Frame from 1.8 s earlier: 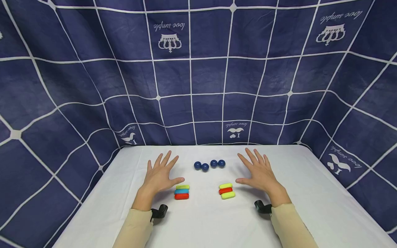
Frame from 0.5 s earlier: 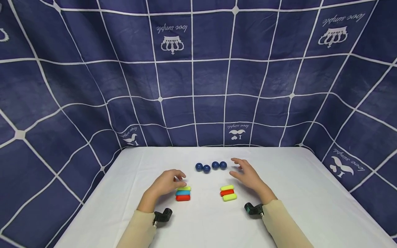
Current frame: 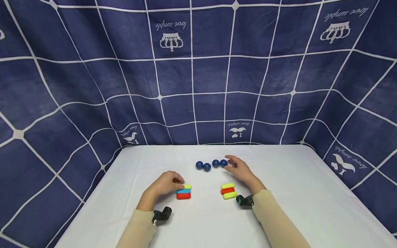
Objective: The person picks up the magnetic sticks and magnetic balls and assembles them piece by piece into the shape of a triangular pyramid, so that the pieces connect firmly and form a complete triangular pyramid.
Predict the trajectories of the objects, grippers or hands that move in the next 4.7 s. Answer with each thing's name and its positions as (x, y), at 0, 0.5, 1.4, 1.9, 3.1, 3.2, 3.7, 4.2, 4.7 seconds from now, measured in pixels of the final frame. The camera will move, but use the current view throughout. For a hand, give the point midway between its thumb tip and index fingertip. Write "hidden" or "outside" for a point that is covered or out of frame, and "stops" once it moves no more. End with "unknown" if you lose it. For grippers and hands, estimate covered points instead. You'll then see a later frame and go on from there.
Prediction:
dark blue magnetic ball: (224, 163) (224, 164) (225, 168) (224, 169) (213, 174) (213, 174) (211, 176) (209, 177) (208, 175)
yellow magnetic stick: (186, 187) (186, 186) (187, 180) (193, 173) (203, 177) (203, 177) (201, 179) stops
left hand: (181, 188) (180, 189) (181, 182) (188, 177) (200, 179) (200, 180) (199, 183) stops
right hand: (224, 163) (223, 165) (224, 169) (223, 170) (211, 175) (211, 176) (209, 177) (220, 182) (223, 187)

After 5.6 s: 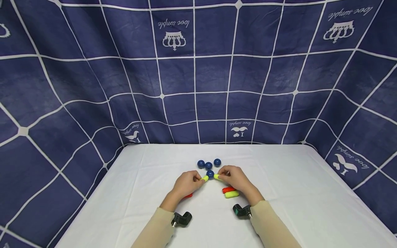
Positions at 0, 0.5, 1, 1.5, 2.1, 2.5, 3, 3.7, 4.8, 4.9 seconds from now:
dark blue magnetic ball: (210, 174) (209, 174) (208, 174) (206, 174) (204, 177) stops
yellow magnetic stick: (204, 179) (205, 179) (204, 180) (204, 185) stops
right hand: (216, 179) (214, 178) (213, 181) (213, 180) (212, 180) (211, 181) (215, 175) (221, 169) stops

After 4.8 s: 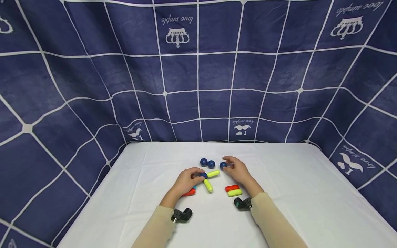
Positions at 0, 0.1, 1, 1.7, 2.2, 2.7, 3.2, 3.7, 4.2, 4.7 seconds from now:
dark blue magnetic ball: (212, 164) (212, 164) (212, 164) (212, 164) (212, 164) (212, 164) (211, 164) (212, 164) (215, 162) (220, 169)
right hand: (222, 165) (222, 167) (221, 171) (221, 172) (218, 166) (211, 162) (208, 165) (209, 164) (212, 163) (218, 170)

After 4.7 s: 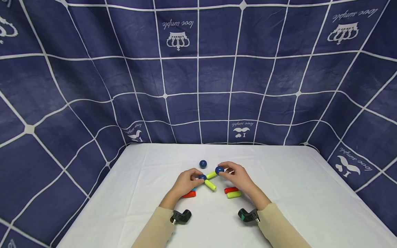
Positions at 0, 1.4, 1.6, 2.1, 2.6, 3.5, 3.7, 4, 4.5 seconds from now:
dark blue magnetic ball: (220, 170) (221, 189) stops
red magnetic stick: (231, 189) (231, 189) (231, 189) (231, 189) (233, 185) (233, 184) (231, 178) (231, 175) (223, 176)
right hand: (217, 172) (218, 192) (218, 192) (220, 190) (225, 190) (226, 187) (227, 181) (226, 172) (221, 174)

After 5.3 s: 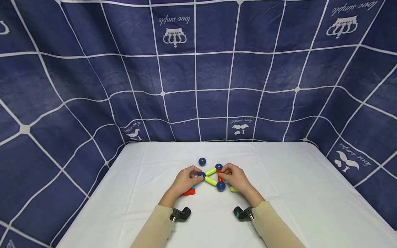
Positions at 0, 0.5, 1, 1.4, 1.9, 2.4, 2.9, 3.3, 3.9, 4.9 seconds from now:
dark blue magnetic ball: (218, 167) (218, 167) (218, 167) (218, 167) (219, 169) (222, 172) (224, 175) stops
dark blue magnetic ball: (221, 186) (221, 186) (221, 186) (221, 186) (220, 187) (218, 191) (214, 193) stops
yellow magnetic stick: (235, 189) (235, 189) (235, 189) (237, 190) (236, 186) (232, 173) (226, 166) stops
left hand: (200, 177) (200, 177) (200, 177) (200, 177) (200, 177) (201, 176) (201, 176) (201, 176) (199, 176) (189, 189)
right hand: (219, 176) (220, 175) (226, 183) (230, 190) (231, 187) (229, 172) (225, 164) (223, 166) (221, 174) (222, 175)

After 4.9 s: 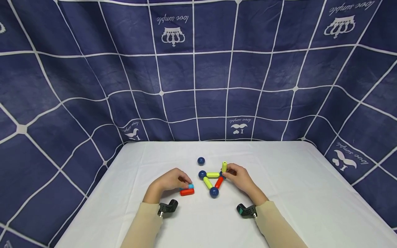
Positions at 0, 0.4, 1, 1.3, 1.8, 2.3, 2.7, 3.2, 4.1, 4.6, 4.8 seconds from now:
dark blue magnetic ball: (202, 175) (202, 175) (202, 175) (202, 175) (202, 175) (202, 175) (202, 175) (205, 170) (209, 167) stops
dark blue magnetic ball: (214, 192) (214, 192) (214, 192) (214, 192) (214, 192) (214, 192) (214, 192) (206, 188) (202, 185) stops
yellow magnetic stick: (208, 183) (208, 183) (208, 183) (208, 183) (208, 183) (208, 183) (208, 183) (206, 178) stops
light blue magnetic stick: (190, 186) (191, 184) (194, 168) (198, 166) (200, 167) (202, 167) (202, 167) (204, 162) (209, 160) stops
red magnetic stick: (187, 192) (187, 192) (187, 192) (187, 192) (187, 192) (187, 192) (187, 192) (187, 192) (193, 179) (201, 176) (201, 176)
left hand: (188, 188) (188, 187) (192, 169) (195, 167) (197, 168) (199, 169) (195, 173) (188, 191) (191, 180) (199, 177) (200, 178)

